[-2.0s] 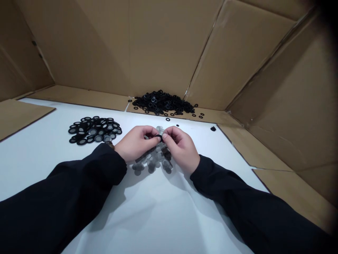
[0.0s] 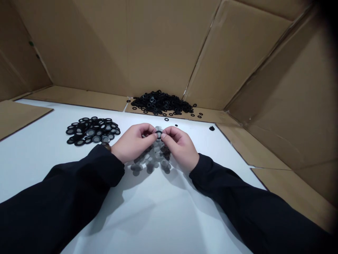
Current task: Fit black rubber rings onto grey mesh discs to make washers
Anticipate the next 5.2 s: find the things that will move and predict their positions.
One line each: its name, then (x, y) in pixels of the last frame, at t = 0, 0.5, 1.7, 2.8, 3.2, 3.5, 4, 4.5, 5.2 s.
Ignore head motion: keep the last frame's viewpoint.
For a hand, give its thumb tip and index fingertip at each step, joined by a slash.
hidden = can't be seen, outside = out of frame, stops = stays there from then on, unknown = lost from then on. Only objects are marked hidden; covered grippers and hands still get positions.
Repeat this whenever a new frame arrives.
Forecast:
black rubber ring with mesh disc: (159, 135) (158, 137) (159, 141) (158, 146) stops
left hand: (161, 135)/(157, 138) (160, 137)/(160, 139) (163, 142)/(161, 144) (162, 150)/(161, 150) (163, 149)/(162, 150) (161, 150)/(161, 151) (161, 148)/(161, 149) (162, 147)/(157, 149) (161, 147)/(162, 149)
right hand: (161, 135)/(164, 139) (158, 144)/(161, 131) (159, 146)/(158, 136) (156, 156)/(153, 142) (154, 158)/(156, 138) (158, 154)/(152, 142) (157, 152)/(154, 141) (158, 150)/(159, 142) (159, 152)/(154, 140)

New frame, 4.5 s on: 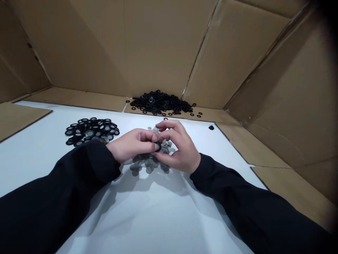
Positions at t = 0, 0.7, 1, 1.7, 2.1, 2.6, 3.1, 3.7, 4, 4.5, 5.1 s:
black rubber ring with mesh disc: (158, 146) (157, 146) (137, 123) hidden hidden hidden hidden hidden hidden hidden hidden
black rubber ring: hidden hidden hidden (176, 130) (161, 135) (157, 134) (152, 135) (151, 134) (152, 135) (156, 138) (155, 138)
left hand: (161, 148)/(157, 150) (161, 147)/(161, 149) (139, 124)/(142, 124) (110, 121)/(113, 121) (154, 133)/(154, 134) (157, 137)/(154, 141) (152, 137)/(152, 140) (152, 136)/(150, 138) (152, 137)/(151, 140) (156, 139)/(155, 142) (157, 139)/(155, 142)
right hand: (158, 151)/(158, 142) (158, 153)/(153, 141) (173, 127)/(170, 120) (174, 131)/(174, 130) (163, 133)/(163, 134) (162, 137)/(159, 137) (164, 135)/(164, 137) (160, 141)/(162, 141) (160, 138)/(161, 139) (159, 140)/(161, 142) (157, 141)/(161, 143)

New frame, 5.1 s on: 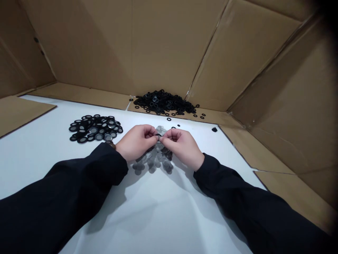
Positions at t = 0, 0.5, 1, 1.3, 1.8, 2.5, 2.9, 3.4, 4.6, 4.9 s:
right hand: (161, 140)/(164, 142) (162, 137)/(162, 140) (162, 135)/(164, 140) (162, 133)/(161, 135) (162, 137)/(163, 141) (159, 136)/(162, 141) (162, 133)/(163, 138) stops

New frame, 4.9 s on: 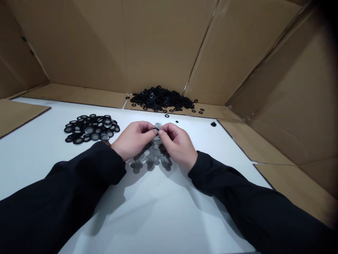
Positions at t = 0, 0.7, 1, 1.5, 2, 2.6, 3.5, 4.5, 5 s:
right hand: (160, 132)/(161, 136) (160, 131)/(160, 135) (159, 132)/(160, 135) (158, 133)/(161, 138) (161, 132)/(159, 133) (160, 140)/(154, 132) (160, 134)/(160, 137) (159, 138)/(154, 130) (158, 138)/(152, 129)

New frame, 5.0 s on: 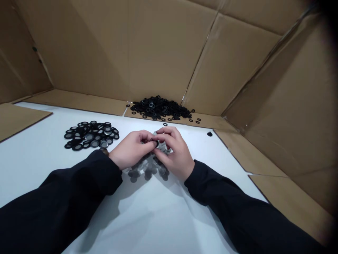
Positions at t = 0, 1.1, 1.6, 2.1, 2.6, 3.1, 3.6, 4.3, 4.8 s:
black rubber ring: hidden hidden (157, 115) (156, 145) (153, 143) (156, 145) stops
left hand: (157, 144)/(159, 146) (109, 117)/(113, 118) (104, 116)/(107, 117) (157, 146)/(156, 150) (154, 143)/(152, 147) (158, 144)/(156, 149) (157, 145)/(157, 148) (155, 146)/(155, 149) (158, 145)/(155, 151)
right hand: (158, 148)/(153, 139) (154, 115)/(154, 106) (157, 116)/(158, 115) (159, 144)/(157, 142) (159, 150)/(156, 151) (158, 146)/(161, 150) (158, 146)/(159, 149) (156, 147)/(159, 151) (159, 144)/(161, 150)

